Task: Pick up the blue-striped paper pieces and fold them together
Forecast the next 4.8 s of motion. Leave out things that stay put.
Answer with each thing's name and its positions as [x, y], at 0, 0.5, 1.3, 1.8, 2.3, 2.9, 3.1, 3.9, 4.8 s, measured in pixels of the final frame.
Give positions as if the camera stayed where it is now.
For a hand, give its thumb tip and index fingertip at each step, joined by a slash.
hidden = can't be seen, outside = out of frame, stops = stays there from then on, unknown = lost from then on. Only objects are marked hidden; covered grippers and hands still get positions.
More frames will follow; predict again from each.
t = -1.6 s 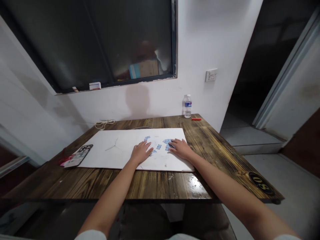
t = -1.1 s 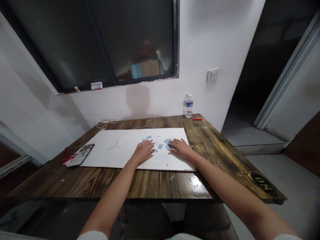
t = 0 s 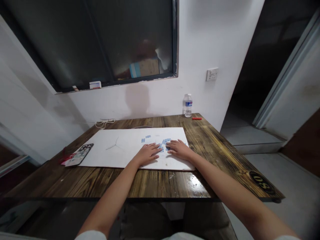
left hand: [160, 156]/[163, 150] [154, 150]/[159, 150] [155, 155]/[160, 156] [148, 151]/[153, 153] [147, 150]/[151, 152] [147, 150]/[153, 150] [148, 150]/[152, 150] [146, 150]/[149, 151] [146, 151]/[152, 151]
right hand: [167, 152]/[165, 147] [168, 151]/[164, 150] [167, 156]/[169, 158] [167, 154]/[163, 151] [167, 157]/[163, 155] [160, 165]/[155, 154] [158, 167]/[153, 155] [162, 160]/[158, 151] [163, 162]/[158, 154]

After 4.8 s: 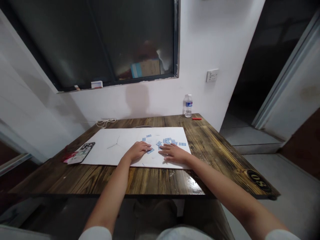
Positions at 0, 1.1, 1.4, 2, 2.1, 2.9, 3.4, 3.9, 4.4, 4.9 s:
left hand: [147, 150]/[153, 150] [154, 150]/[153, 140] [157, 149]/[159, 143] [155, 147]/[156, 143] [154, 146]/[154, 142] [149, 144]/[151, 144] [145, 146]/[149, 146] [147, 144]/[149, 141] [149, 142]/[150, 141] [157, 137]/[156, 132]
right hand: [164, 160]/[158, 152] [166, 154]/[163, 145] [162, 150]/[158, 141] [161, 142]/[161, 139] [162, 141]/[162, 139] [169, 150]/[163, 142] [178, 144]/[177, 141] [175, 136]/[177, 140] [177, 134]/[177, 139] [177, 133]/[177, 139]

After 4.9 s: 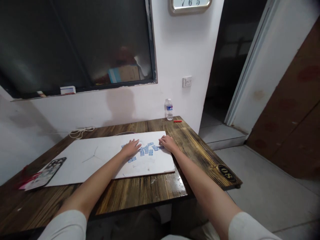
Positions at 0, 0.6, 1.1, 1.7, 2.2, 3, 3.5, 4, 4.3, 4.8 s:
left hand: [140, 144]/[139, 140] [143, 147]/[142, 142] [159, 151]/[160, 146] [147, 163]/[150, 154] [136, 167]/[138, 158] [141, 164]/[143, 158] [137, 162]/[139, 159] [128, 159]/[130, 160] [126, 159]/[128, 160] [124, 158]/[126, 160]
right hand: [159, 139]/[160, 145] [159, 138]/[159, 144] [162, 135]/[160, 143] [161, 137]/[160, 143] [151, 148]/[149, 149] [152, 159]/[147, 153] [143, 155]/[139, 150] [134, 153]/[130, 152] [136, 156]/[133, 151] [135, 157]/[132, 153]

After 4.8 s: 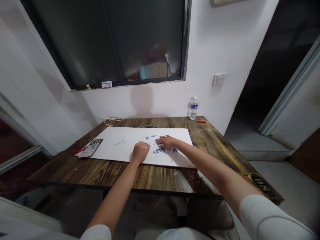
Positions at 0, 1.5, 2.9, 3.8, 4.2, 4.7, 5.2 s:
blue-striped paper piece: hidden [183, 144] [181, 145] [163, 140] [151, 144] [147, 142] [145, 142]
left hand: [148, 146]/[150, 147] [154, 152]/[157, 151] [152, 147]/[153, 149] [152, 145]/[153, 145] [149, 142]/[150, 146] [147, 141]/[147, 143] [145, 141]/[145, 144]
right hand: [158, 147]/[154, 143] [186, 145]/[181, 143] [184, 147]/[183, 147] [162, 144]/[167, 141] [149, 147]/[156, 146] [154, 147]/[154, 146] [156, 153]/[155, 150]

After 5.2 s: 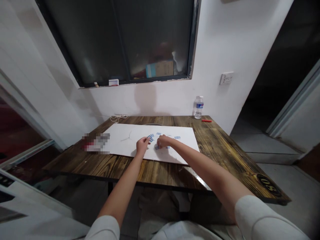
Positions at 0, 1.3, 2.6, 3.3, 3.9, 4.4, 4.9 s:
blue-striped paper piece: [157, 147] [154, 139] stops
blue-striped paper piece: hidden hidden hidden [182, 144] [182, 144] [179, 141] [160, 140]
right hand: [161, 150]/[160, 147] [154, 139]/[156, 140] [162, 138]/[162, 138] [182, 143]/[183, 141] [184, 149]/[184, 145] [179, 142]/[179, 141] [161, 140]/[160, 138]

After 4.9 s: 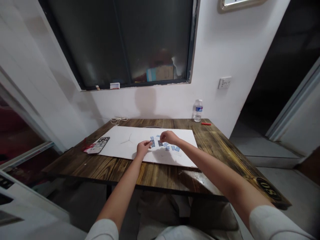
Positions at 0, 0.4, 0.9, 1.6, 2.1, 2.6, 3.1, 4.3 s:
blue-striped paper piece: [160, 143] [155, 144] stops
blue-striped paper piece: hidden hidden hidden [180, 148] [180, 148] [183, 148] [183, 147] [154, 144]
right hand: [161, 142]/[160, 141] [156, 143]/[155, 142] [155, 143]/[155, 140] [164, 141]/[164, 140] [176, 144]/[176, 142] [183, 150]/[181, 146] [183, 150]/[182, 146] [156, 144]/[156, 142]

